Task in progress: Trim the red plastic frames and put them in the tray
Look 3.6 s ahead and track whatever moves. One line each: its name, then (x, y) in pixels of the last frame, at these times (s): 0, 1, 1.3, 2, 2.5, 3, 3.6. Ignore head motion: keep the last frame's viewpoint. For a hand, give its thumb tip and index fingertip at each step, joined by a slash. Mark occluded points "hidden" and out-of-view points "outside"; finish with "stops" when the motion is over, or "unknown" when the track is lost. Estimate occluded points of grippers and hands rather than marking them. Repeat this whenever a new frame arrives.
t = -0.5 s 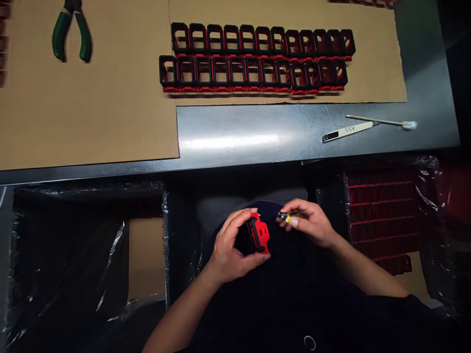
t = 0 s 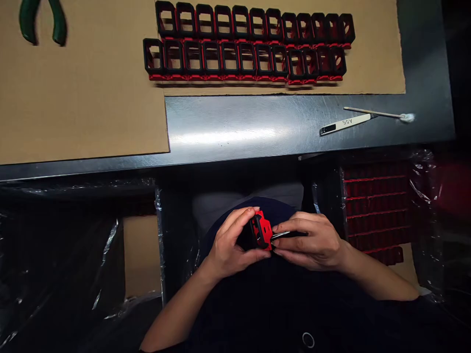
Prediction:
red and black plastic frame: (261, 230) (259, 230) (257, 232) (235, 239) (247, 242) (249, 244) (250, 244)
metal nail clipper: (282, 234) (279, 235) (279, 239) (258, 136) (257, 132) stops
left hand: (270, 257)/(257, 209) (270, 260)/(257, 210) (270, 260)/(253, 207) (254, 257)/(222, 222) (261, 248)/(239, 228) (261, 252)/(243, 233) (262, 252)/(246, 231)
right hand: (277, 249)/(275, 247) (276, 249)/(271, 247) (276, 252)/(270, 251) (258, 143)/(260, 138) (254, 238)/(245, 233) (256, 238)/(249, 241) (261, 243)/(250, 244)

